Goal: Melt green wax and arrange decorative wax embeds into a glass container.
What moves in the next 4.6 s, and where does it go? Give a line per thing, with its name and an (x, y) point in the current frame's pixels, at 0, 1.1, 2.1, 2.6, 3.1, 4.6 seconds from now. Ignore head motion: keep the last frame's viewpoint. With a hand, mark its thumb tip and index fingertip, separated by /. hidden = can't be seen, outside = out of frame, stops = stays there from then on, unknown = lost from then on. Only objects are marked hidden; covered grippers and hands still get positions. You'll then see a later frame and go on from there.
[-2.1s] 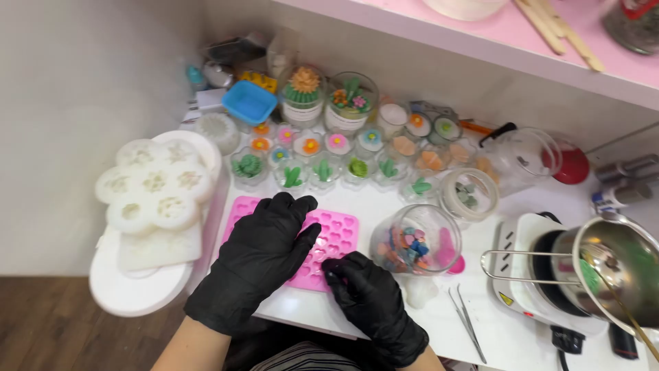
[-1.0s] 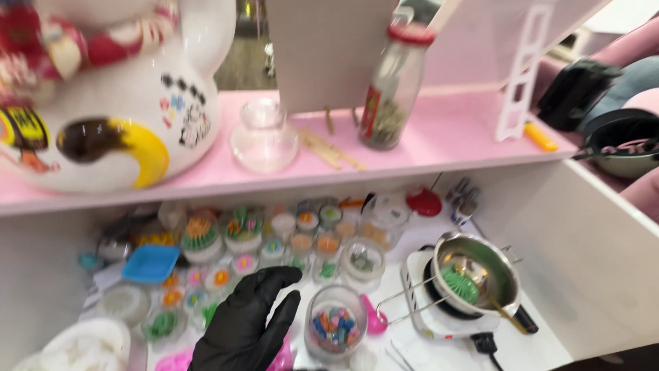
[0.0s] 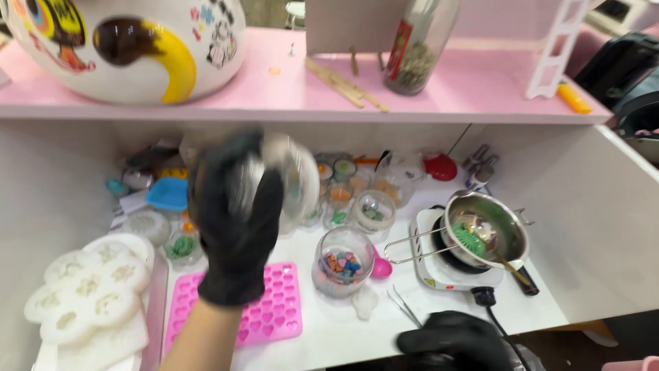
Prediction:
small clear glass container: (276, 183) (305, 242) stops
glass jar of colorful wax hearts: (343, 262) (343, 262) (343, 262) (356, 273) (252, 272) (226, 262)
metal tweezers: (405, 307) (405, 307) (381, 304) (370, 303) (332, 268) (313, 240)
left hand: (274, 168)/(252, 150) (293, 237)/(296, 230) (276, 265)/(269, 250) (299, 306)/(321, 304) (215, 250)/(272, 243) (173, 274)/(217, 249)
right hand: (413, 353)/(409, 325) (349, 325)/(339, 297) (419, 326)/(421, 310) (380, 341)/(370, 318) (370, 299)/(344, 265) (337, 248)/(339, 240)

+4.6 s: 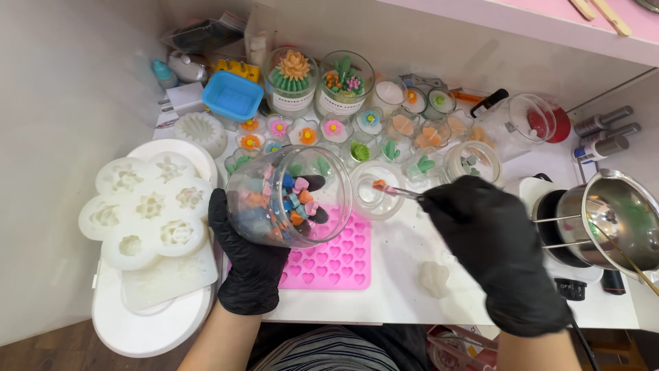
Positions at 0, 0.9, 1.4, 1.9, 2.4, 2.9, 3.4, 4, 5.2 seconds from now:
glass jar of colorful wax hearts: (289, 197) (292, 198) (292, 195) (294, 195) (297, 197) (294, 197) (295, 195) (321, 210) (338, 190)
metal tweezers: (410, 194) (389, 191) (389, 186) (390, 185) (390, 184) (383, 183) (375, 172) (417, 196) (383, 209)
left hand: (216, 195)/(267, 173) (233, 187)/(269, 168) (227, 190)/(269, 168) (221, 194)/(267, 170) (227, 193)/(284, 170) (236, 193)/(275, 171) (235, 191)/(283, 166) (250, 187)/(296, 179) (271, 164)/(310, 158)
right hand: (427, 207)/(430, 197) (398, 190)/(414, 191) (397, 174)/(408, 172) (379, 184)/(390, 180) (387, 173)/(401, 171) (379, 174)/(387, 171) (372, 184)/(382, 178) (385, 203)/(401, 184) (377, 214)/(374, 194)

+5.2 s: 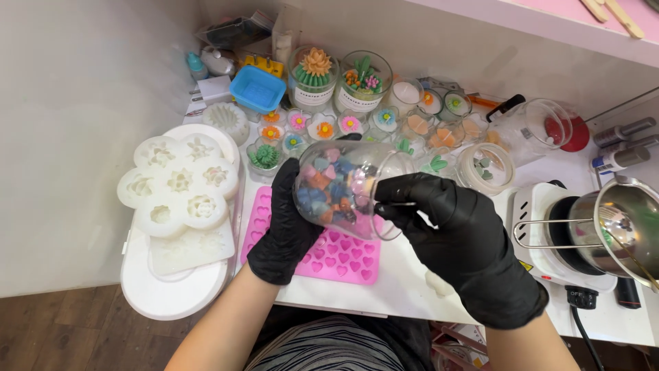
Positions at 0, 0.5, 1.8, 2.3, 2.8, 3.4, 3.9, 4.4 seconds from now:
glass jar of colorful wax hearts: (352, 190) (370, 153) (371, 157) (370, 160) (374, 163) (376, 169) (374, 175) (345, 149)
metal tweezers: (396, 204) (390, 160) (397, 156) (399, 161) (398, 163) (411, 167) (398, 190) (489, 192)
left hand: (289, 161)/(326, 158) (316, 124)/(351, 122) (325, 129)/(350, 121) (327, 134)/(353, 124) (328, 139)/(358, 130) (326, 144)/(361, 133) (325, 139)/(364, 138) (283, 137)/(316, 124)
right hand: (390, 212)/(388, 191) (400, 164)/(407, 144) (414, 155)/(419, 141) (417, 161)/(417, 150) (412, 168)/(414, 155) (416, 175)/(432, 155) (402, 189)/(406, 180) (494, 184)/(503, 177)

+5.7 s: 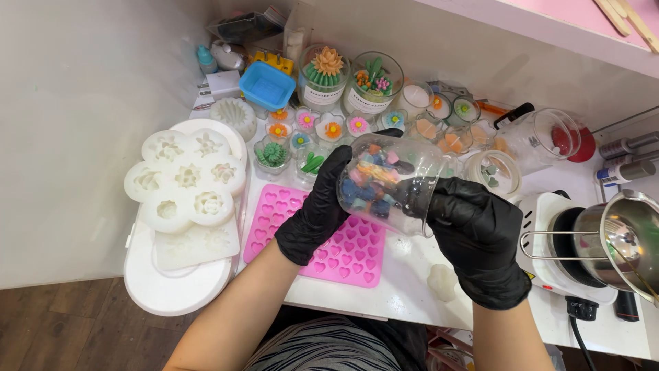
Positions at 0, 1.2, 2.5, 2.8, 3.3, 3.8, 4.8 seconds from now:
glass jar of colorful wax hearts: (392, 182) (389, 182) (361, 154) (360, 154) (367, 162) (391, 188) (393, 190)
metal tweezers: (414, 201) (417, 201) (441, 193) (428, 190) (507, 174) (418, 212) (414, 219)
orange wax heart: hidden (366, 189) (412, 188) (410, 197) hidden hidden hidden
left hand: (345, 148)/(379, 148) (343, 151)/(371, 141) (297, 143)/(325, 127) (298, 138)/(333, 120) (308, 144)/(340, 129) (350, 151)/(385, 139) (358, 149)/(392, 139)
right hand: (428, 206)/(425, 197) (428, 205)/(442, 193) (445, 198)/(445, 178) (440, 196)/(440, 179) (483, 179)/(506, 161) (426, 210)/(429, 193) (421, 222)/(410, 206)

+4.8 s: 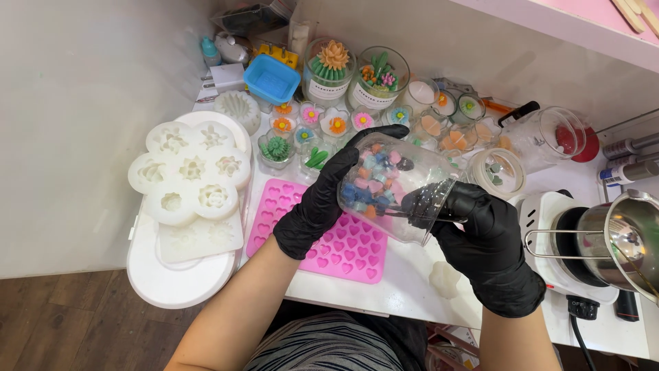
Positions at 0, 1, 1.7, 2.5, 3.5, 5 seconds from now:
glass jar of colorful wax hearts: (396, 185) (390, 183) (386, 177) (381, 170) (398, 185) (378, 165)
metal tweezers: (417, 215) (432, 198) (443, 190) (436, 188) (413, 179) (482, 182)
left hand: (362, 143)/(397, 134) (351, 151)/(385, 129) (345, 142)/(373, 126) (340, 139)/(368, 123) (363, 154)/(387, 132) (337, 147)/(356, 116)
right hand: (424, 218)/(414, 202) (437, 208)/(449, 187) (444, 197)/(451, 187) (436, 195)/(450, 176) (417, 191)/(420, 173) (500, 182)/(509, 179)

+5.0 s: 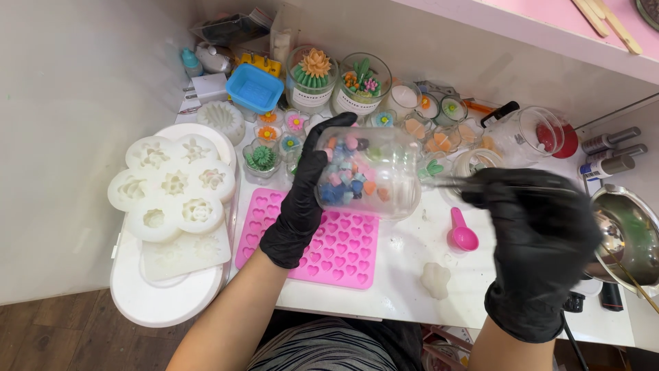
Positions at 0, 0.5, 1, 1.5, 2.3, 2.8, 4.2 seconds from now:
glass jar of colorful wax hearts: (368, 170) (379, 179) (379, 179) (379, 179) (368, 174) (366, 171) (388, 199)
metal tweezers: (468, 184) (412, 192) (423, 191) (407, 192) (465, 189) (433, 195) (411, 218)
orange wax heart: hidden hidden hidden (373, 191) (411, 179) hidden hidden
left hand: (326, 153)/(345, 122) (342, 169)/(357, 128) (340, 166)/(356, 128) (345, 172)/(359, 126) (336, 161)/(342, 124) (331, 157)/(338, 121) (355, 166)/(379, 149)
right hand: (486, 185)/(494, 182) (418, 205)/(426, 187) (425, 199)/(434, 187) (433, 197)/(439, 185) (463, 197)/(473, 182) (438, 204)/(432, 190) (423, 220)/(407, 204)

